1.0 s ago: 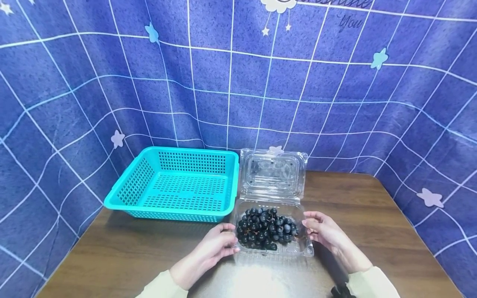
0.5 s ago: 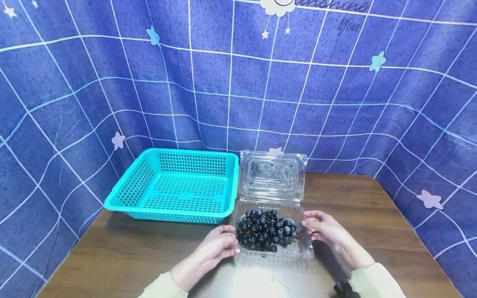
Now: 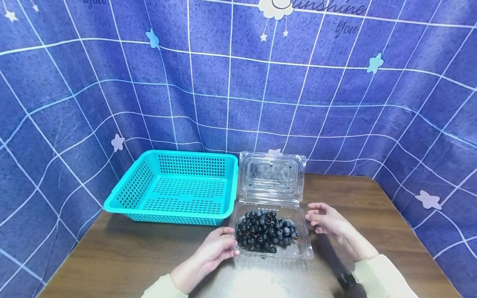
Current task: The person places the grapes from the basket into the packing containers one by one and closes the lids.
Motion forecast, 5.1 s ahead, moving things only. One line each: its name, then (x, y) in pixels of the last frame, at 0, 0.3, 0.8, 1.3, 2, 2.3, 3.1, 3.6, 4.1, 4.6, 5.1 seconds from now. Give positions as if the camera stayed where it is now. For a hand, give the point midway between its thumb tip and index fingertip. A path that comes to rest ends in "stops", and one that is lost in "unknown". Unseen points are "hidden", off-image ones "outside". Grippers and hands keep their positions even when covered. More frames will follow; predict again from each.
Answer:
right hand: (303, 212) (304, 203) (305, 187) (304, 173) (298, 164) (297, 163) (298, 165) (299, 167) (302, 170) (304, 175) (306, 181)

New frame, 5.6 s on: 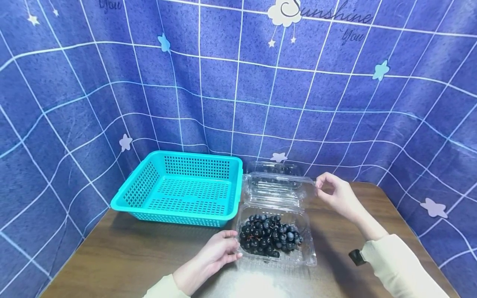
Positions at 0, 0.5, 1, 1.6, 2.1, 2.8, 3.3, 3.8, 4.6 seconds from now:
clear plastic clamshell container of grapes: (277, 221) (277, 223) (276, 226) (276, 228) (276, 230) stops
left hand: (233, 239) (232, 239) (232, 239) (232, 238) (232, 237) (233, 234) (231, 230) (233, 234) (235, 241)
right hand: (313, 190) (315, 194) (315, 202) (315, 212) (315, 220) (315, 235) (314, 245) (312, 252) (312, 256)

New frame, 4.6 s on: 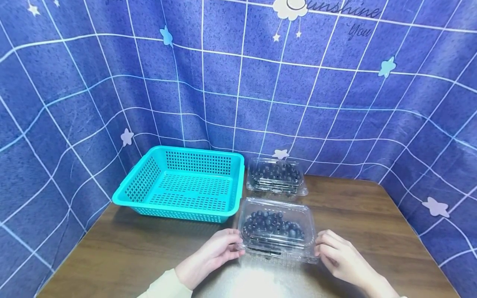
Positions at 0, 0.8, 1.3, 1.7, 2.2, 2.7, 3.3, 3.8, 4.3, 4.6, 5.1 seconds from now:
right hand: (313, 253) (321, 245) (320, 228) (319, 230) (314, 242) (311, 245) (311, 250) (309, 250) (308, 248) (308, 247) (307, 243)

